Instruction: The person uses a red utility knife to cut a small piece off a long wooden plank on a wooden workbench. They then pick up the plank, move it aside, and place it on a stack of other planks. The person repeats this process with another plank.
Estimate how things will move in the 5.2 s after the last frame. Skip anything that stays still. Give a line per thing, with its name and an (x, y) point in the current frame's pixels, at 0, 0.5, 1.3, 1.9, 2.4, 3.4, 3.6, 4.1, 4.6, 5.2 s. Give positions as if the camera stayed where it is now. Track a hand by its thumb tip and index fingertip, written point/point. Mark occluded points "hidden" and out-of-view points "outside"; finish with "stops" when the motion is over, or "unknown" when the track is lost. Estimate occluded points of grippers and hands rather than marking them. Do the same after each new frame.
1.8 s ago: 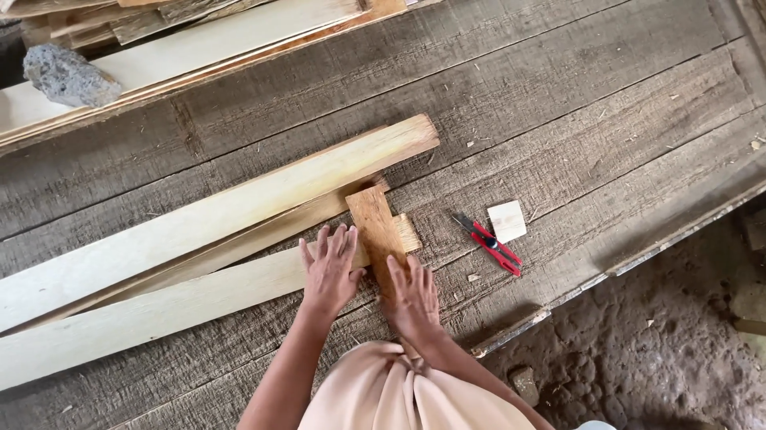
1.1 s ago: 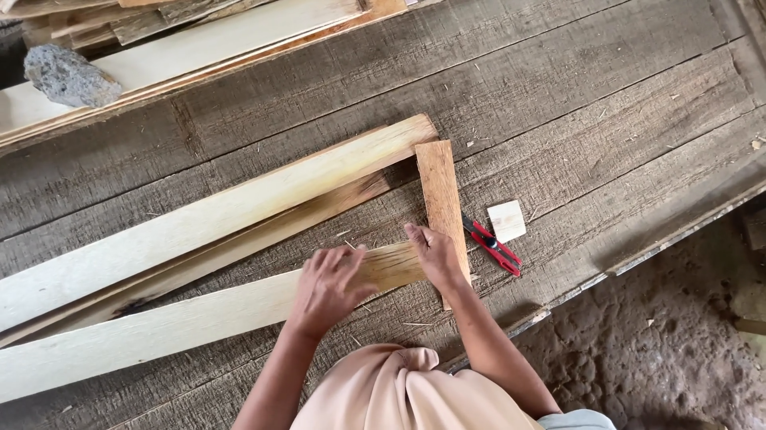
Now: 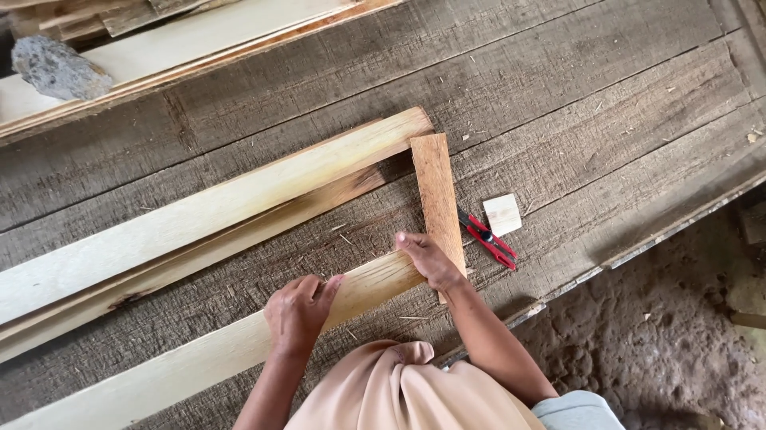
red utility knife: (486, 239) (486, 239) (486, 239) (486, 239) (486, 239) (377, 241) (370, 237) (412, 301) (383, 271) (410, 299)
long pale wooden plank: (209, 357) (201, 365) (197, 363) (199, 357) (197, 359) (182, 342) stops
left hand: (339, 281)/(320, 299) (335, 280)/(319, 294) (328, 281)/(311, 295) (329, 277)/(311, 292) (328, 271)/(311, 285) (366, 258)/(342, 226) (369, 260)/(347, 225) stops
right hand: (399, 240)/(404, 257) (412, 253)/(410, 278) (394, 240)/(405, 263) (402, 234)/(398, 255) (384, 238)/(387, 253) (381, 256)/(383, 245) (373, 251)/(380, 245) (368, 256)/(377, 252) (389, 289)/(395, 289) (370, 248)/(381, 245)

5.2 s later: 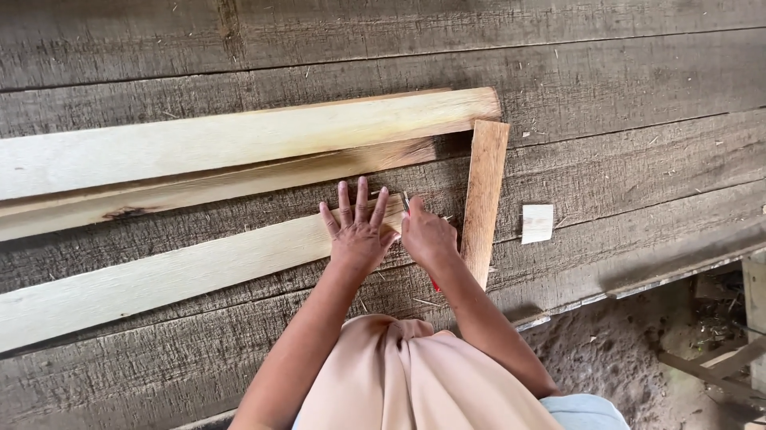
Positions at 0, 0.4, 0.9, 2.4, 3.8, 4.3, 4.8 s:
red utility knife: (433, 283) (438, 273) (447, 313) (441, 292) (451, 330) (463, 300) (476, 266)
long pale wooden plank: (186, 271) (191, 270) (196, 268) (183, 272) (183, 277) (185, 306) (184, 320)
left hand: (396, 234)/(385, 190) (395, 232)/(385, 190) (397, 231)/(383, 188) (394, 232)/(383, 189) (383, 224)/(383, 201) (405, 238)/(399, 223) (414, 242)/(396, 245)
right hand: (401, 221)/(411, 221) (402, 223)/(408, 218) (410, 253)/(417, 245) (403, 235)/(410, 231) (421, 258)/(422, 257) (411, 223)/(397, 229) (445, 212)/(421, 246)

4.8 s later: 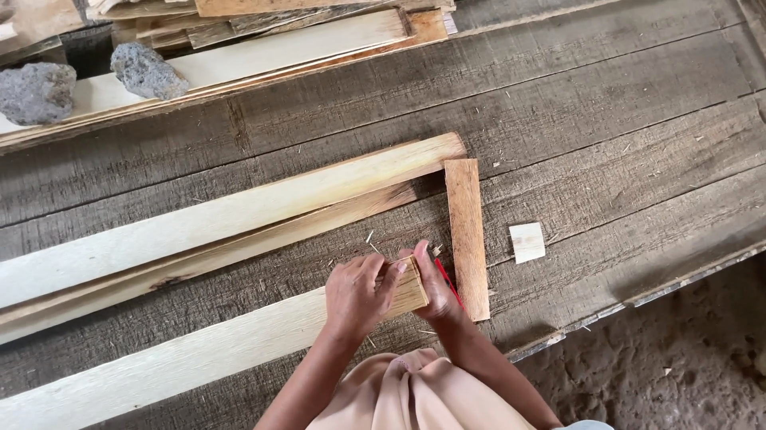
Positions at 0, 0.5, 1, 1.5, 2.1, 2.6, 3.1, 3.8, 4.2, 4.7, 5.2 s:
red utility knife: (446, 279) (433, 272) (438, 259) (399, 246) (429, 319) (442, 364) (446, 342) (432, 333) (432, 331) (438, 354) (416, 306)
long pale wooden plank: (203, 356) (205, 339) (211, 328) (208, 329) (202, 325) (206, 325) (205, 317) (209, 317) (211, 313) (212, 316) (191, 321)
left hand: (396, 269)/(383, 275) (387, 258)/(382, 252) (399, 274)/(375, 239) (399, 277)/(377, 238) (390, 273)/(377, 240) (395, 280)/(375, 243) (390, 269)/(378, 241) (394, 292)/(382, 245) stops
right hand: (419, 239)/(404, 272) (425, 277)/(434, 269) (432, 266)/(437, 264) (399, 256)/(405, 255) (396, 273)/(400, 268) (411, 307)/(418, 305) (426, 276)/(427, 279) (404, 272)/(409, 270) (399, 273)/(404, 274) (406, 300)/(412, 297) (412, 314)/(419, 313)

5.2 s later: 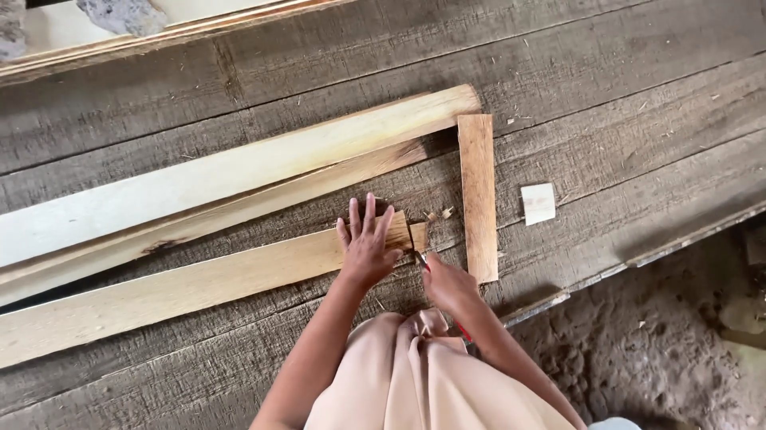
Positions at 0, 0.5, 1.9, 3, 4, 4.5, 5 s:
red utility knife: (426, 268) (425, 271) (390, 323) hidden hidden hidden hidden
long pale wooden plank: (191, 285) (186, 333) (18, 397) outside outside outside outside
left hand: (400, 256)/(391, 209) (402, 286)/(411, 273) (217, 318)/(213, 325) outside outside outside outside
right hand: (422, 275)/(427, 275) (407, 245)/(401, 246) (256, 352)/(230, 304) (132, 321)/(72, 305) (11, 351)/(7, 335) outside outside

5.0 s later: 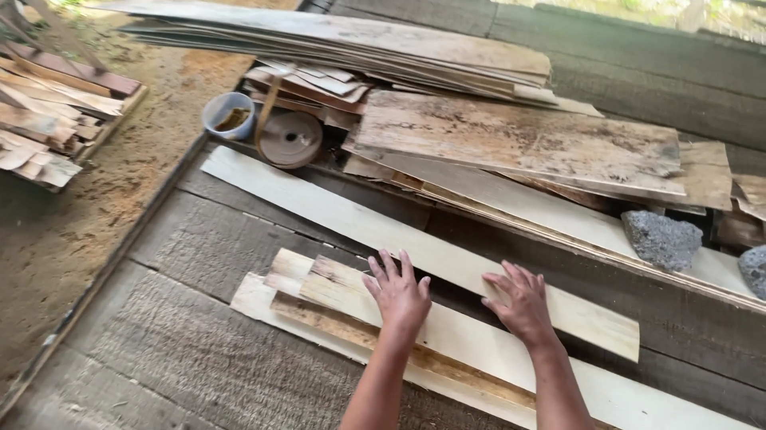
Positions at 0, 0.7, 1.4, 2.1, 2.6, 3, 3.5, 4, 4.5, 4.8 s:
long pale wooden plank: (413, 248) (417, 207) (442, 182) (437, 182) (430, 179) (435, 199) outside stops
long pale plank with dark cracked end: (622, 400) (622, 400) (622, 400) (622, 400) (622, 400) (622, 400) (622, 400) (619, 411) outside outside
left hand: (429, 283)/(403, 256) (436, 261)/(397, 229) (431, 247)/(391, 217) (420, 241)/(370, 218) (421, 242)/(370, 218) (423, 240)/(371, 218) (476, 345)/(473, 317) outside outside outside
right hand: (483, 304)/(483, 280) (569, 308)/(605, 295) (559, 294)/(590, 280) (566, 295)/(595, 283) (564, 296)/(588, 283) (560, 291)/(583, 279) (548, 394)/(563, 369) (583, 426)/(612, 381) outside outside

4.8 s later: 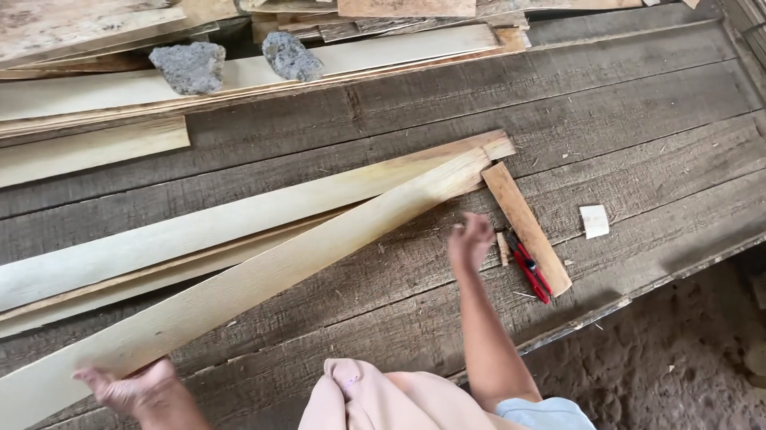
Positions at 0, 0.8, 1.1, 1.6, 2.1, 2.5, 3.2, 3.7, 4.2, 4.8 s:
long pale plank with dark cracked end: (227, 296) (406, 244) (410, 251) (393, 254) (392, 236) (369, 218) (470, 133) (518, 133) (539, 86) (557, 54)
left hand: (70, 372)/(91, 366) (328, 287)/(332, 285) (261, 303)/(266, 304) (260, 309)/(257, 321) (251, 313)/(240, 306) (289, 271)/(284, 271) (285, 223)/(285, 230) (321, 217)/(300, 208) (369, 158)/(344, 180) (381, 114)/(380, 118)
right hand: (459, 229)/(460, 215) (481, 213)/(483, 205) (471, 239)/(479, 239) (460, 251)/(468, 243) (453, 232)/(467, 214) (420, 214)/(439, 188) (447, 159)/(465, 152) (511, 150)/(531, 136) (514, 113)/(539, 105) (529, 74)/(552, 74)

